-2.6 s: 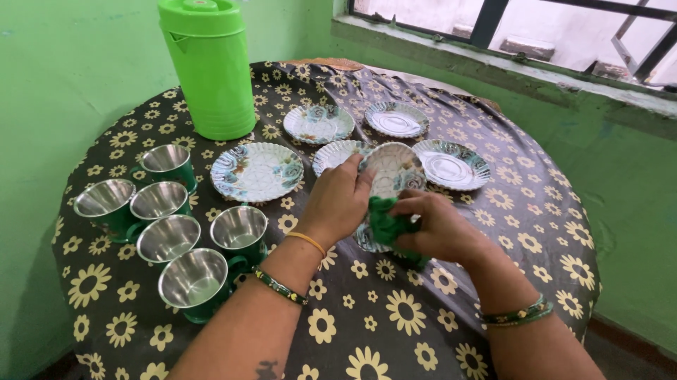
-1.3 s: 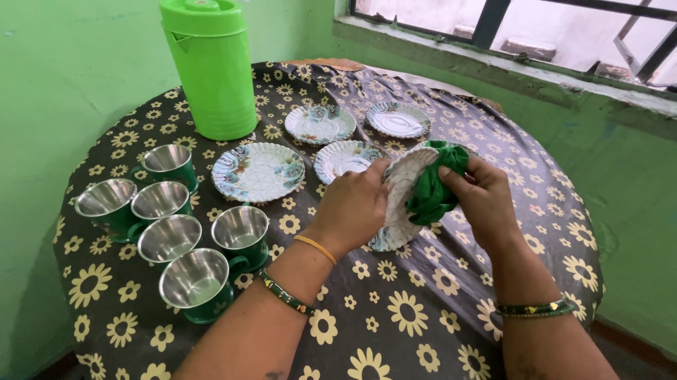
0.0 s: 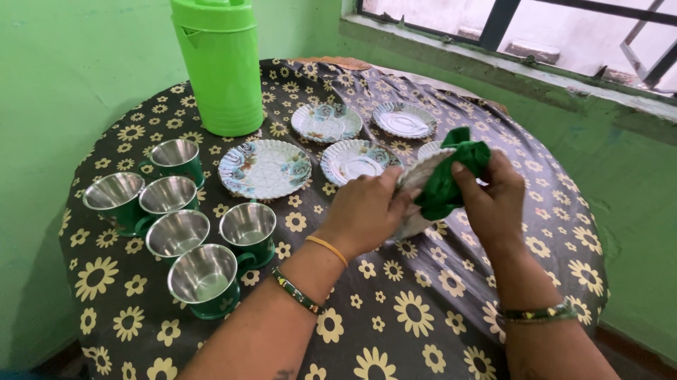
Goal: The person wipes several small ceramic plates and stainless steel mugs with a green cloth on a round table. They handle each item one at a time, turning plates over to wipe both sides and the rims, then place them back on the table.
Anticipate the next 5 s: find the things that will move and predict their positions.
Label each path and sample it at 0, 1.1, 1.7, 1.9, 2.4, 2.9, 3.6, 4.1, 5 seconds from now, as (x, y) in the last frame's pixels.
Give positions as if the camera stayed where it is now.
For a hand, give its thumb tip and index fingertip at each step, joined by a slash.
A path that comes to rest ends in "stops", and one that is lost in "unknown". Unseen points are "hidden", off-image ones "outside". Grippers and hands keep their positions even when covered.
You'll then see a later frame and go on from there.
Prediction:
small floral ceramic plate: (421, 190) (416, 190) (413, 184) (414, 183) (405, 185) (411, 181) (412, 176) (410, 185) (383, 178)
green cloth: (450, 176) (446, 180) (441, 183) (439, 192) (428, 177) (436, 180) (437, 177) (431, 193) (433, 183)
left hand: (406, 196)/(399, 183) (400, 196)/(393, 192) (394, 192)/(396, 179) (391, 188)/(389, 182) (391, 200)/(398, 187) (393, 194)/(395, 179) (395, 187)/(405, 170) (383, 187)/(388, 173) (358, 168)/(356, 165)
right hand: (455, 166)/(456, 157) (452, 171)/(454, 157) (449, 173)/(448, 160) (449, 179)/(444, 171) (425, 182)/(434, 149) (443, 172)/(448, 151) (437, 177)/(446, 149) (439, 182)/(436, 180) (436, 190)/(442, 161)

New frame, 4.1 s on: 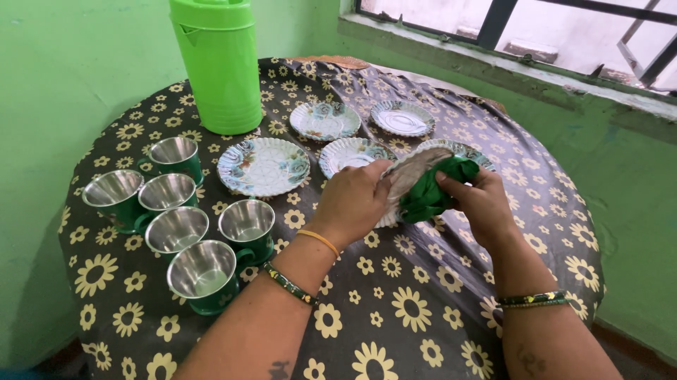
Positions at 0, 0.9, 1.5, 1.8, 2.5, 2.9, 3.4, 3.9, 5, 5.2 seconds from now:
small floral ceramic plate: (413, 179) (385, 173) (385, 171) (380, 179) (382, 171) (385, 169) (377, 166) (373, 164) stops
green cloth: (434, 188) (436, 178) (395, 190) (417, 191) (434, 202) (408, 213) (399, 210) (409, 205) (400, 203) (403, 206)
left hand: (386, 181)/(390, 167) (361, 162)/(358, 159) (376, 155)/(365, 174) (364, 157)/(359, 169) (400, 181)/(367, 177) (375, 180)/(368, 173) (363, 174)/(352, 165) (361, 173)/(351, 167) (354, 171)/(338, 169) (356, 170)/(338, 161)
right hand: (442, 177)/(438, 175) (439, 185)/(446, 155) (389, 210)/(396, 176) (437, 173)/(423, 166) (469, 164)/(456, 157) (461, 162)/(464, 153) (451, 196)/(452, 183) (452, 180)/(447, 185) (408, 216)/(411, 202) (418, 208)/(417, 204)

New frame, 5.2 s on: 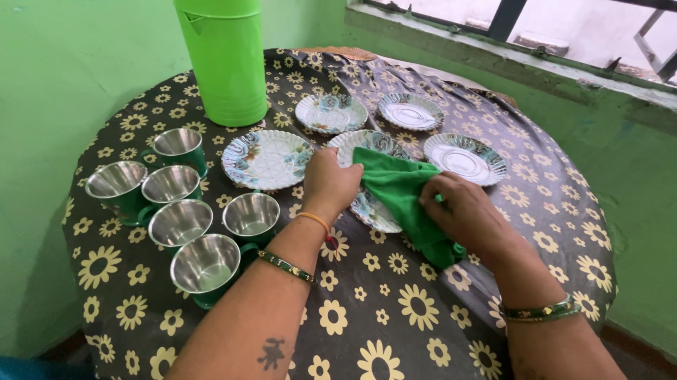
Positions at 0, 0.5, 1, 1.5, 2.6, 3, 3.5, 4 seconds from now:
small floral ceramic plate: (376, 158) (376, 158) (384, 175) (388, 168) (417, 179) (411, 169) (415, 169) (407, 168)
green cloth: (407, 201) (409, 202) (485, 184) (402, 201) (417, 179) (423, 190) (410, 190) (397, 219)
left hand: (360, 164)/(341, 154) (360, 166)/(349, 160) (371, 156)/(357, 163) (371, 163)/(364, 166) (409, 155)/(399, 170) (398, 153)/(389, 161) (403, 152)/(394, 160) (380, 149)/(379, 159)
right hand: (423, 203)/(422, 199) (426, 207)/(425, 205) (523, 148)/(514, 145) (400, 191)/(401, 181) (418, 177)/(431, 157) (430, 173)/(451, 162) (396, 192)/(415, 160) (393, 224)/(391, 193)

